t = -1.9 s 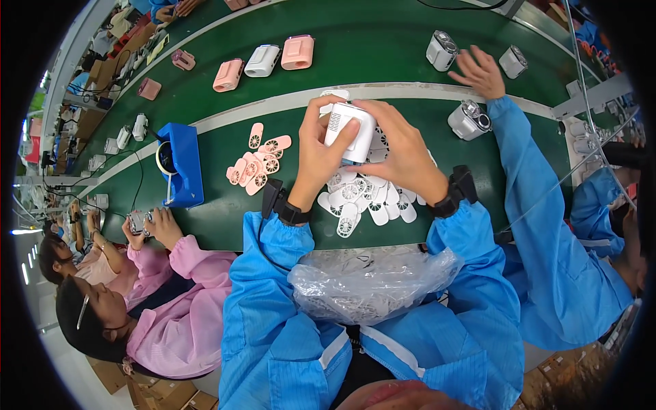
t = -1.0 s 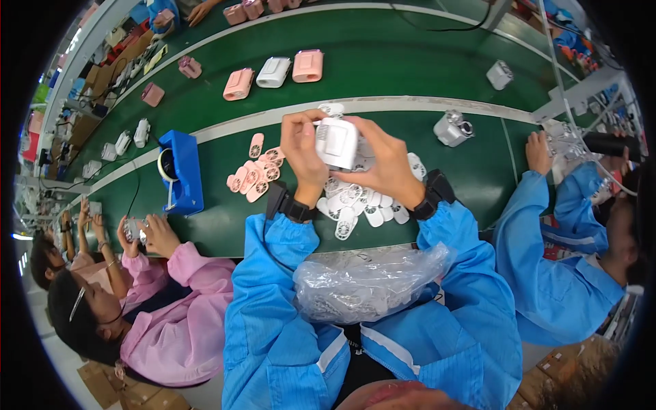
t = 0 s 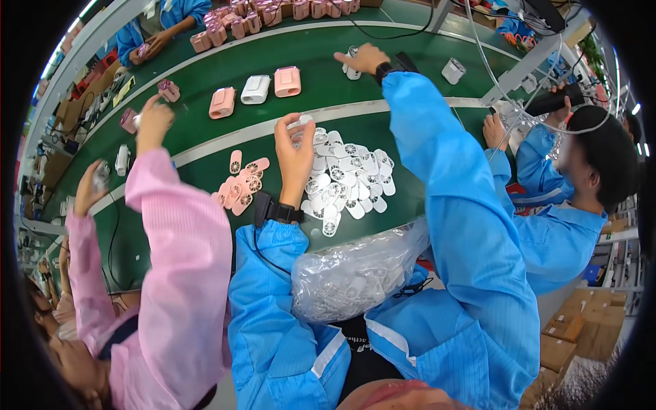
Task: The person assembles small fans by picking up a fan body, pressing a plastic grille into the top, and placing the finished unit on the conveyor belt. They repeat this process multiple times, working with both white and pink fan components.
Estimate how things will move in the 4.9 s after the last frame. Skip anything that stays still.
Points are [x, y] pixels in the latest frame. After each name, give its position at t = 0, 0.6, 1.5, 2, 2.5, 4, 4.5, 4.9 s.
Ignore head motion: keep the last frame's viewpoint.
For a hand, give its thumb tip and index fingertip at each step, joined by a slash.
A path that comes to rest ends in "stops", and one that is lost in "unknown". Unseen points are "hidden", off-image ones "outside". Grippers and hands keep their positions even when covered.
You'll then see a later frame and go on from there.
white fan body: [352, 65] [366, 62] [366, 62] [366, 62] [366, 62] hidden hidden hidden
white fan body: hidden [403, 120] [317, 125] [310, 126] [315, 120] [322, 134] [325, 139] [319, 139]
white plastic grille: hidden hidden hidden [342, 128] [328, 103] [325, 122] [331, 129] hidden
left hand: [312, 123]/[300, 116] [317, 128]/[307, 121] [328, 142]/[312, 116] [299, 123]/[306, 117] [285, 109]/[316, 111] [331, 152]/[311, 119] [335, 160]/[315, 122] [326, 143]/[308, 121]
right hand: [338, 56]/[365, 51] [390, 130]/[402, 114] [347, 149]/[345, 132] [344, 142]/[337, 129] [322, 106]/[315, 96] [340, 131]/[330, 116] [348, 138]/[335, 125] [327, 165]/[322, 118]

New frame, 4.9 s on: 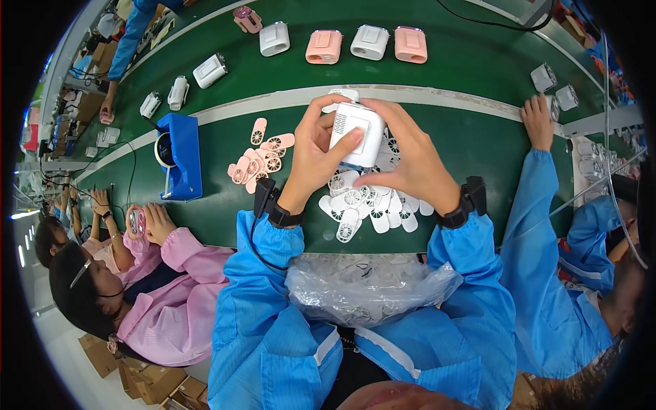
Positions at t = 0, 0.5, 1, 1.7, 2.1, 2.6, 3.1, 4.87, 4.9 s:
white fan body: [355, 135] [353, 149] [352, 148] [403, 76] [482, 32] [483, 63] [571, 102] stops
pink fan body: [410, 44] [410, 44] [410, 44] [410, 44] [410, 44] [410, 44] [410, 44] [171, 232] [169, 233]
left hand: [365, 137]/[350, 102] [367, 141]/[353, 111] [364, 132]/[345, 118] [341, 105]/[343, 103] [345, 109]/[345, 110] [348, 113]/[348, 117] [343, 112]/[343, 114] [195, 196]/[193, 180] [196, 197]/[194, 179]
right hand: [361, 165]/[365, 106] [360, 172]/[366, 117] [359, 173]/[365, 117] [421, 77]/[419, 42] [489, 15]/[482, 23] [480, 39]/[482, 53] [468, 30]/[480, 32] [275, 214]/[252, 195] [273, 200]/[255, 180]

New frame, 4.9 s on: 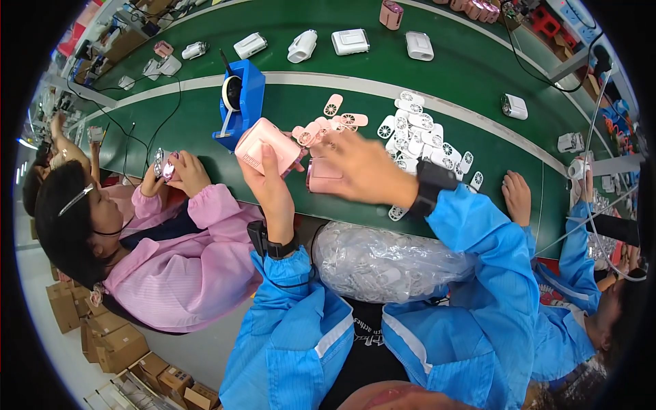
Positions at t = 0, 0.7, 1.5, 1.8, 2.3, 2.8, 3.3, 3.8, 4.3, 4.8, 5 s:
pink fan body: [269, 149] [404, 123] [450, 126] [450, 121] [453, 132] [447, 125] [439, 121] [500, 91] [507, 102] stops
pink plastic grille: hidden [411, 101] [449, 123] hidden hidden hidden hidden hidden hidden hidden hidden
white fan body: [419, 45] [419, 45] [419, 45] [419, 45] [419, 45] [419, 45] [419, 45] [419, 45] [470, 59] [452, 161] [451, 140]
left hand: [265, 142]/[260, 128] [407, 142]/[391, 99] [443, 155]/[443, 106] [444, 130]/[429, 94] [411, 114]/[410, 92] [403, 98]/[402, 81] [413, 89]/[415, 85] [396, 125]/[389, 100] [372, 151]/[371, 136] [433, 144]/[428, 123] [444, 144]/[435, 132]
right hand: [332, 172]/[321, 147] [422, 103]/[411, 89] [457, 140]/[455, 118] [428, 153]/[448, 106] [411, 162]/[439, 112] [412, 154]/[439, 105] [413, 151]/[438, 103] [483, 88]/[494, 87] [443, 60]/[470, 54] [451, 170]/[443, 129] [470, 147]/[481, 147]

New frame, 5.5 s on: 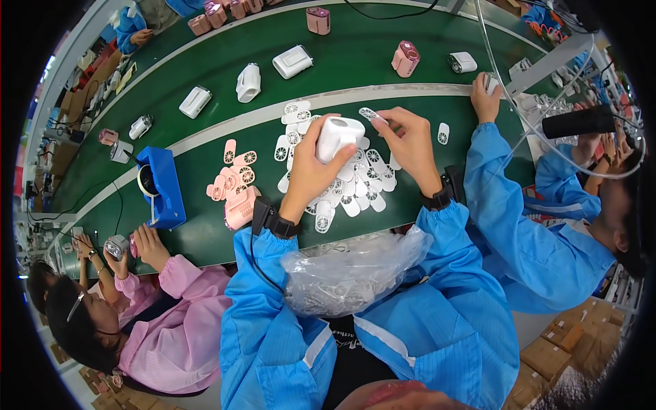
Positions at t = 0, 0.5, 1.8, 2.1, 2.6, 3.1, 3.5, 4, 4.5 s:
white fan body: [338, 139] [334, 134] [333, 170] [331, 169] [328, 157] [350, 109] [395, 58] stops
white plastic grille: [372, 116] [344, 121] hidden hidden hidden hidden hidden hidden hidden
white fan body: [292, 61] [292, 61] [292, 61] [292, 61] [292, 61] [292, 61] [292, 61] [333, 50] [327, 132]
left hand: [354, 145]/[338, 119] [345, 154]/[327, 118] [299, 169]/[304, 143] [298, 167]/[298, 140] [294, 139]/[294, 128] [322, 104]/[321, 96] [333, 133]/[326, 118] [331, 122]/[311, 103] [348, 144]/[326, 118]
right hand: [376, 127]/[376, 123] [358, 136]/[349, 120] [331, 199]/[335, 146] [331, 198]/[334, 144] [324, 187]/[340, 133] [345, 123]/[352, 93] [368, 60]/[391, 45] [331, 67]/[348, 48] [400, 151]/[416, 148]

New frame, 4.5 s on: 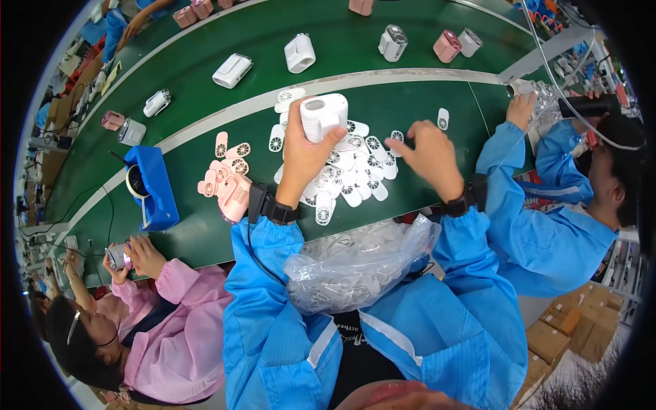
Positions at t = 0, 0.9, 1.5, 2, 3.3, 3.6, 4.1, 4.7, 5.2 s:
white fan body: [324, 117] [355, 129] [350, 133] [346, 133] [327, 140] [323, 135] [391, 37] [406, 37] [406, 37]
white fan body: [299, 53] [299, 53] [299, 53] [299, 53] [299, 53] [299, 53] [299, 53] [350, 31] [304, 116]
left hand: [345, 129]/[320, 103] [357, 150]/[343, 109] [361, 157]/[349, 110] [361, 156]/[346, 114] [296, 135]/[297, 112] [296, 119]/[300, 108] [306, 110]/[306, 99] [314, 106]/[307, 96] [333, 122]/[307, 98]
right hand: [397, 136]/[414, 132] [363, 133]/[357, 116] [371, 138]/[361, 121] [365, 146]/[356, 124] [329, 176]/[336, 118] [333, 171]/[317, 135] [384, 45]/[404, 44] [345, 42]/[361, 34] [330, 108]/[324, 93]

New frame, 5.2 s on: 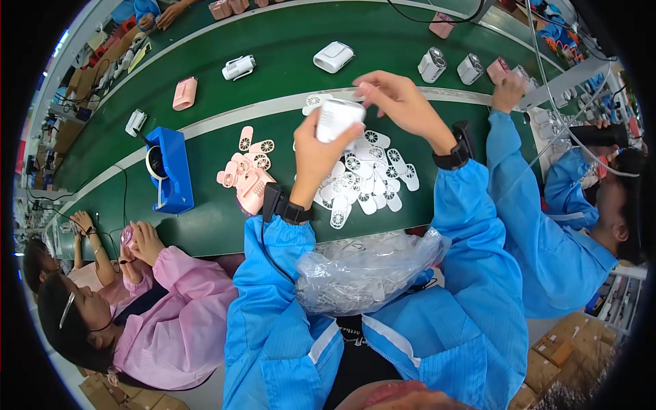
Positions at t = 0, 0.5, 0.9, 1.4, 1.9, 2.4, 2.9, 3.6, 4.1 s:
white fan body: [338, 120] [321, 112] [336, 115] [363, 133] [365, 133] [360, 133] [350, 148] [332, 132] [344, 57]
white plastic grille: hidden [352, 132] [373, 119] [369, 124] [369, 124] hidden hidden hidden hidden
left hand: [359, 131]/[337, 105] [323, 109]/[306, 98] [343, 118]/[321, 99] [374, 153]/[358, 112] [375, 156]/[363, 113] [367, 140]/[352, 111] [327, 141]/[327, 122] [305, 114]/[309, 105] [320, 112]/[310, 98]
right hand: [358, 117]/[354, 103] [348, 140]/[347, 123] [369, 120]/[368, 106] [383, 129]/[377, 116] [382, 137]/[373, 121] [357, 166]/[367, 115] [345, 180]/[353, 128] [339, 154]/[323, 122] [330, 67]/[354, 54]

